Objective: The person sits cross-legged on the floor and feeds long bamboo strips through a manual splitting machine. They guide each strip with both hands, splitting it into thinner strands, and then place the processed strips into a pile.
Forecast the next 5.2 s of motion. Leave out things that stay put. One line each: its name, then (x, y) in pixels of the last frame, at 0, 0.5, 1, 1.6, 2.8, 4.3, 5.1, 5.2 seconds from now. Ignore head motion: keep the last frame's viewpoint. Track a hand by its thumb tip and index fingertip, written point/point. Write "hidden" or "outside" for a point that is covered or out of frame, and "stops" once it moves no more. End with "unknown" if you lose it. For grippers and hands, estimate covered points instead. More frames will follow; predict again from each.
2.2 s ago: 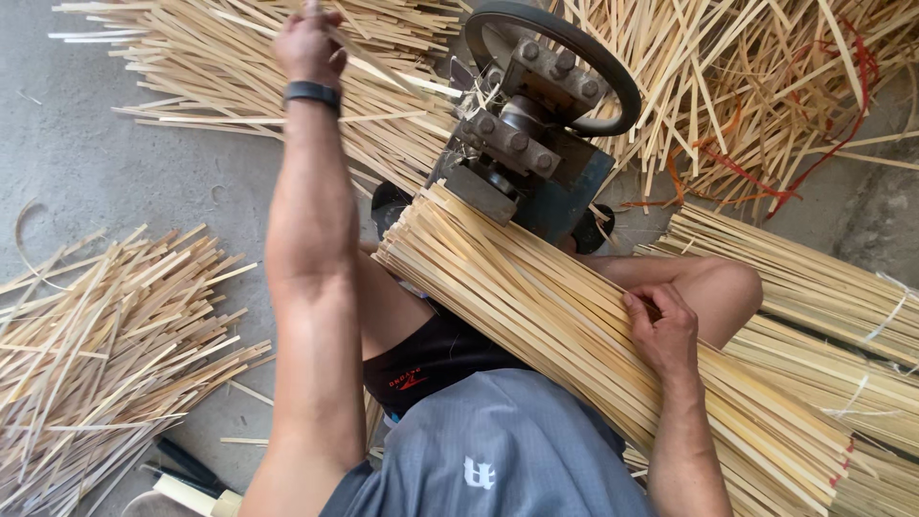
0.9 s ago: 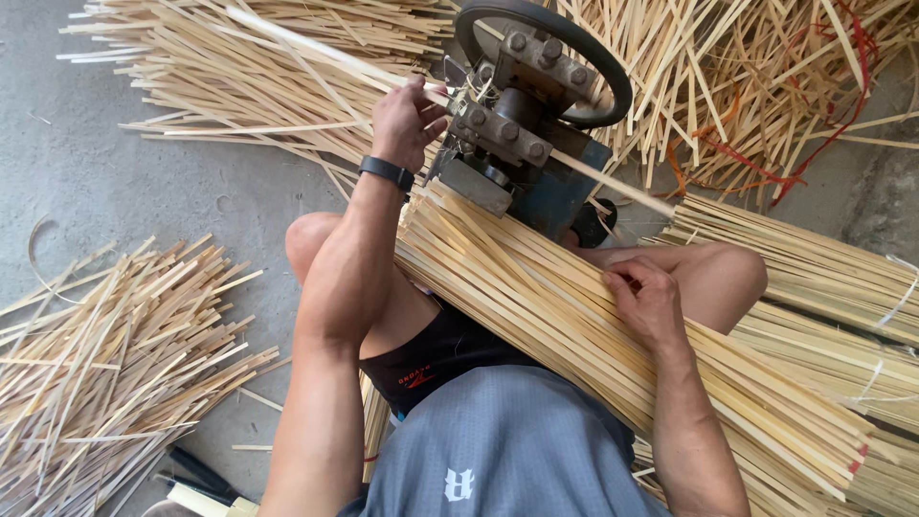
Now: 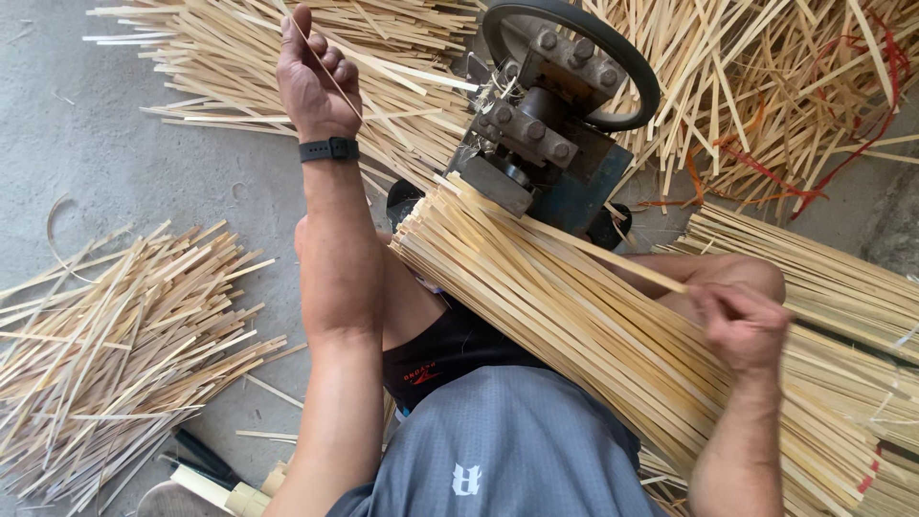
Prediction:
bamboo strip: (704, 294) (911, 249) (849, 140) hidden hidden hidden hidden hidden
left hand: (283, 26)/(302, 13) (337, 23)/(315, 8) (356, 17)/(340, 1) (392, 17)/(388, 9) (405, 26)/(403, 22) (412, 32)/(408, 23) stops
right hand: (694, 288)/(698, 292) (861, 291)/(847, 293) outside/(903, 152) (599, 299)/(614, 279) (592, 256)/(598, 245) (613, 266)/(615, 258) (678, 293)/(682, 279) (691, 280)/(696, 272)

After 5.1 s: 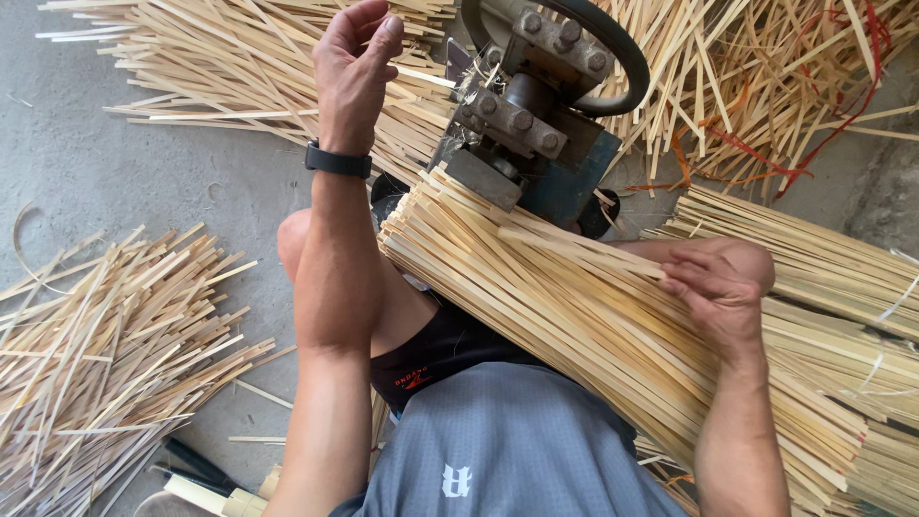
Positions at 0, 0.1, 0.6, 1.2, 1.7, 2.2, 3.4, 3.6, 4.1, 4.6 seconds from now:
bamboo strip: (675, 274) (688, 268) (674, 230) (311, 44) hidden hidden hidden hidden hidden hidden
bamboo strip: hidden hidden hidden (713, 259) (666, 219) (580, 149) hidden hidden hidden hidden
bamboo strip: hidden hidden hidden hidden hidden hidden (723, 271) (711, 238) (600, 164) hidden
bamboo strip: hidden hidden hidden hidden hidden hidden hidden hidden (605, 261) (700, 226)
left hand: (395, 22)/(388, 5) (396, 24)/(388, 6) (403, 28)/(394, 9) (404, 26)/(396, 8) (405, 28)/(398, 11) (406, 25)/(400, 16) (412, 33)/(403, 15) stops
right hand: (671, 280)/(675, 266) (683, 267)/(689, 258) (626, 217)/(631, 199) (697, 260)/(701, 253) (603, 211)/(616, 193) (625, 258)/(623, 249) (699, 253)/(696, 258) (690, 219)/(694, 226) (590, 258)/(591, 247) (700, 229)/(708, 223)

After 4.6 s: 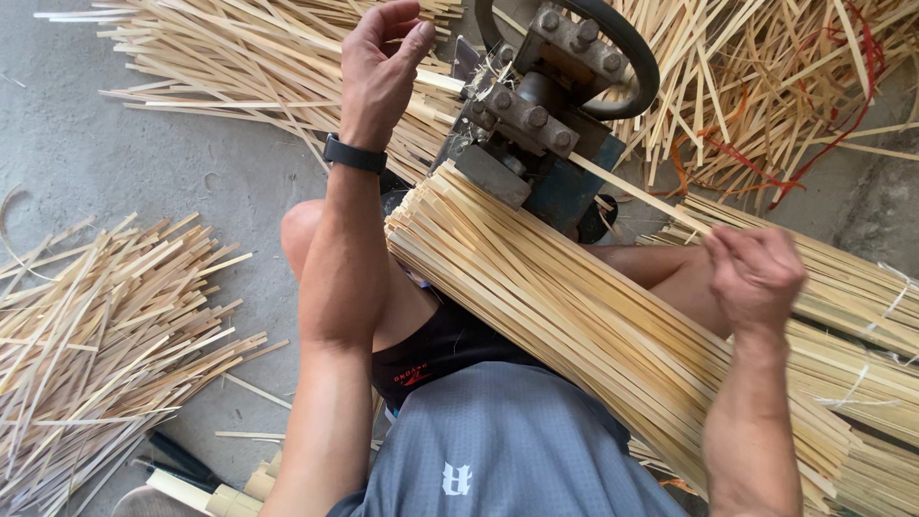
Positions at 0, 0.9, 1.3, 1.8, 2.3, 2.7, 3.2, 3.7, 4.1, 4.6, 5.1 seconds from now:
bamboo strip: hidden (665, 275) (737, 258) (670, 214) (593, 157) hidden hidden hidden hidden hidden hidden
bamboo strip: hidden hidden hidden hidden hidden hidden (742, 251) (614, 170) (334, 26) hidden hidden
bamboo strip: hidden hidden hidden hidden hidden hidden hidden hidden (727, 245) (615, 172) hidden
right hand: (703, 234)/(712, 229) (648, 267)/(654, 266) (748, 261)/(745, 258) (680, 223)/(692, 222) (626, 262)/(627, 253) (634, 267)/(636, 260) (769, 265)/(763, 266) (604, 261)/(604, 255) (724, 239)/(727, 241) (588, 251)/(591, 241) (749, 252)/(750, 255)

